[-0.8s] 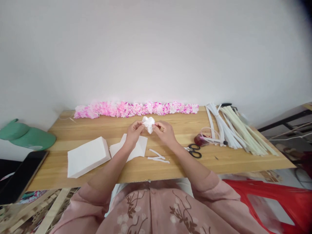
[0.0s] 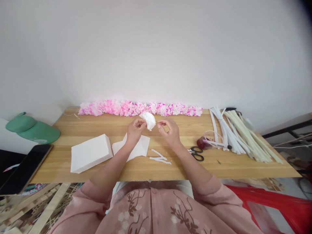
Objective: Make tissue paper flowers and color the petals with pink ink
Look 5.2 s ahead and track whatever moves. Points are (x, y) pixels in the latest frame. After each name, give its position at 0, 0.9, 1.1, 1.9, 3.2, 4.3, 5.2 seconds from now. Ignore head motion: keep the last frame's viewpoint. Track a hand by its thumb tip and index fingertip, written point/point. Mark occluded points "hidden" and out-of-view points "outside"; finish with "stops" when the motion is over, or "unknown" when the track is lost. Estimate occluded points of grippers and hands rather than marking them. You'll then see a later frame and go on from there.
white tissue paper flower: (148, 120) (149, 120) (150, 120) (153, 123) (156, 126) (153, 122) (150, 119)
left hand: (146, 124)/(145, 124) (147, 124)/(146, 124) (147, 123)/(146, 124) (149, 128)/(151, 128) (149, 129)/(152, 132) (150, 126)/(149, 126) (147, 123)/(145, 123)

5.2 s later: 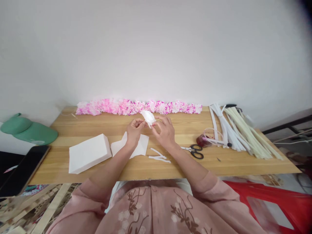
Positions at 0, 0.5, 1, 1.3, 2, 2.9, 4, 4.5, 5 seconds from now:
white tissue paper flower: (148, 118) (145, 117) (150, 124) (150, 124) (153, 123) (158, 128) (162, 124) (155, 132) (149, 124)
left hand: (146, 122)/(144, 122) (146, 123)/(145, 121) (151, 129)/(149, 118) (152, 130)/(151, 120) (153, 128)/(151, 121) (155, 132)/(154, 131) (159, 132)/(156, 131) (155, 138)/(155, 135) (153, 127)/(150, 122)
right hand: (153, 126)/(152, 126) (153, 125)/(151, 125) (154, 127)/(155, 130) (154, 126)/(156, 130) (148, 132)/(149, 123) (150, 131)/(151, 125) (156, 124)/(155, 117) (149, 133)/(146, 129) (152, 131)/(153, 114)

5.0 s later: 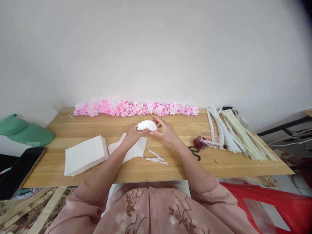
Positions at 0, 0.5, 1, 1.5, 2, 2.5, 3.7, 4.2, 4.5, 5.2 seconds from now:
white marker pen with pink-stained tip: (213, 144) (213, 144) (213, 144) (213, 144) (213, 144) (213, 144) (213, 144) (213, 144) (211, 138) (221, 133)
left hand: (150, 129)/(148, 124) (149, 131)/(150, 127) (152, 142)/(153, 131) (152, 132)/(149, 128) (151, 130)/(146, 123) (153, 137)/(151, 123) (147, 129)/(146, 125) stops
right hand: (149, 133)/(150, 116) (150, 131)/(149, 125) (153, 128)/(153, 128) (155, 124)/(153, 121) (149, 131)/(150, 126) (152, 130)/(153, 130) (240, 153)/(239, 143) (217, 147)/(221, 139) (212, 138)/(212, 135) (221, 131)/(220, 130)

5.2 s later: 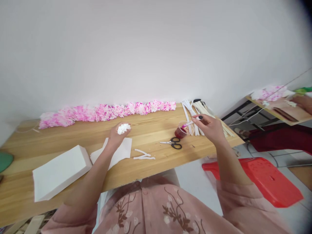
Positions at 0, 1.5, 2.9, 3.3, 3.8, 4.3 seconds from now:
right hand: (193, 120)/(192, 119) (195, 123)/(196, 119) (195, 122)/(197, 118) (195, 121)/(197, 117) (198, 121)/(200, 118) (199, 122)/(200, 119)

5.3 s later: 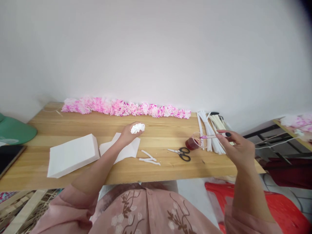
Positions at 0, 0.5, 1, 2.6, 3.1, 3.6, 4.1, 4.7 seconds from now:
white marker pen with pink-stained tip: (214, 136) (213, 136) (221, 137) (224, 135) (195, 104) (178, 102) (176, 101) (183, 102)
right hand: (217, 135)/(218, 132) (216, 135)/(217, 132) (226, 136)/(226, 133) (229, 131)/(229, 129) (198, 101)/(197, 101) (177, 99)/(177, 99) (176, 98)/(176, 99) (185, 98)/(184, 99)

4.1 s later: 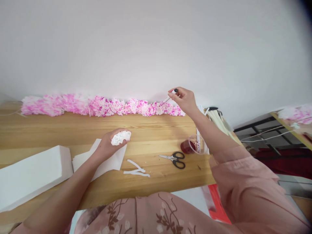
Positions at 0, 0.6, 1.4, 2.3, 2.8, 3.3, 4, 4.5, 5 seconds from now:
white marker pen with pink-stained tip: (169, 98) (178, 99) (171, 105) (170, 107) (175, 103) (216, 100) (152, 132) (138, 140) (134, 140)
right hand: (169, 94)/(169, 94) (179, 95)/(179, 95) (170, 104)/(170, 102) (169, 107)/(168, 104) (176, 101)/(175, 99) (235, 95)/(230, 92) (166, 128)/(162, 123) (145, 138)/(146, 131) (141, 139)/(140, 134)

